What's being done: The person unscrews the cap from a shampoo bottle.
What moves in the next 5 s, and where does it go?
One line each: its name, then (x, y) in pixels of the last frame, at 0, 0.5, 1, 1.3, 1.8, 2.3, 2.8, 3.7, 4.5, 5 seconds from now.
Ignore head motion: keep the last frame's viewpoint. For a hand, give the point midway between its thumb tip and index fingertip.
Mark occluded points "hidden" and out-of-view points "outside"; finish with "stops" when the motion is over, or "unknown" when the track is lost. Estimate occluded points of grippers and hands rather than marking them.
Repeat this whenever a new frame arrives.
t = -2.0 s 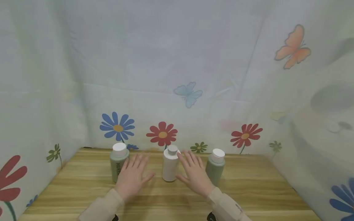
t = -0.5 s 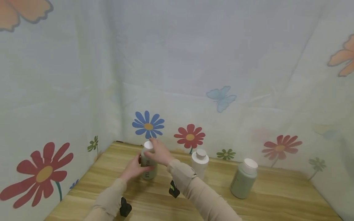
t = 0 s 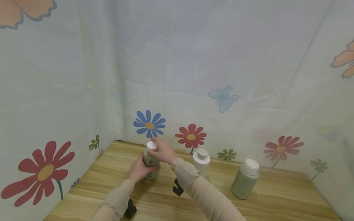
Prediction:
green shampoo bottle with dark lettering: (151, 164) (164, 165) (191, 180) (199, 188) (199, 192) (197, 193) stops
wide white bottle cap: (152, 147) (169, 149) (200, 166) (210, 177) (212, 183) (210, 187) stops
left hand: (151, 157) (164, 163) (187, 181) (192, 189) (194, 193) (193, 194) stops
right hand: (147, 145) (162, 149) (190, 163) (199, 173) (203, 180) (201, 184) (202, 179) (202, 183) (201, 182) (202, 180)

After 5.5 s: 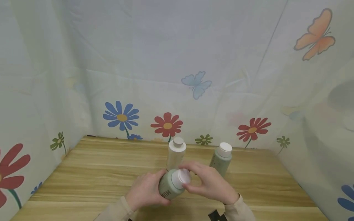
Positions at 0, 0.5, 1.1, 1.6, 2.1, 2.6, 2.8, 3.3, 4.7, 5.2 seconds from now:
wide white bottle cap: (181, 177) (182, 177) (182, 178) (182, 178) (182, 179) (183, 180) (183, 181) (183, 180) (183, 180) (183, 185)
right hand: (177, 175) (178, 172) (178, 175) (177, 175) (177, 172) (176, 177) (177, 180) (177, 177) (174, 175) (178, 185)

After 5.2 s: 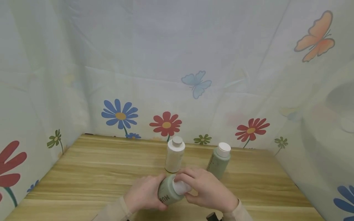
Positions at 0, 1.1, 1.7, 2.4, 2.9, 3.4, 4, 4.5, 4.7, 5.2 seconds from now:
green shampoo bottle with dark lettering: (168, 192) (133, 178) (106, 170) (98, 174) (95, 174) stops
wide white bottle cap: (182, 185) (165, 162) (136, 172) (121, 183) stops
left hand: (166, 193) (136, 172) (110, 165) (100, 168) (96, 169) (94, 147) (159, 150) (170, 155) (173, 154) (173, 154)
right hand: (177, 185) (162, 160) (133, 169) (116, 182) (114, 183) (125, 171) (173, 140) stops

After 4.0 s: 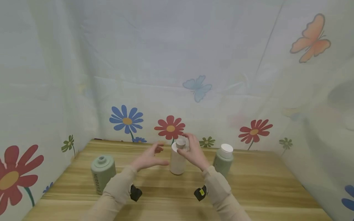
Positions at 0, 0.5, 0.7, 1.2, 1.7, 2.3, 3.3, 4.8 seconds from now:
white shampoo bottle: (178, 160) (178, 159) (178, 158) (178, 159) (173, 167) (170, 180) (166, 182) (165, 182)
small grey bottle cap: (180, 143) (180, 143) (180, 143) (181, 143) (184, 155) (184, 171) (182, 173) (180, 174)
left hand: (163, 152) (174, 157) (177, 156) (177, 156) (172, 169) (168, 183) (165, 185) (165, 186)
right hand: (177, 141) (174, 141) (175, 140) (175, 141) (177, 153) (177, 169) (175, 173) (174, 174)

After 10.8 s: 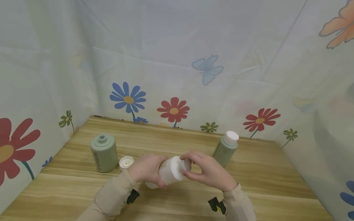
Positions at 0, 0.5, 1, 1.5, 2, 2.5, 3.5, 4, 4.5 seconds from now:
white shampoo bottle: (169, 171) (169, 171) (170, 171) (170, 171) (170, 165) (170, 159) (168, 159) (167, 158) (166, 157)
small grey bottle cap: (185, 165) (185, 164) (186, 165) (186, 165) (196, 156) (196, 159) (187, 170) stops
left hand: (164, 175) (165, 174) (165, 174) (166, 175) (167, 167) (169, 161) (168, 158) (167, 156) (166, 155)
right hand: (178, 165) (177, 160) (179, 164) (180, 166) (192, 156) (191, 158) (183, 169) stops

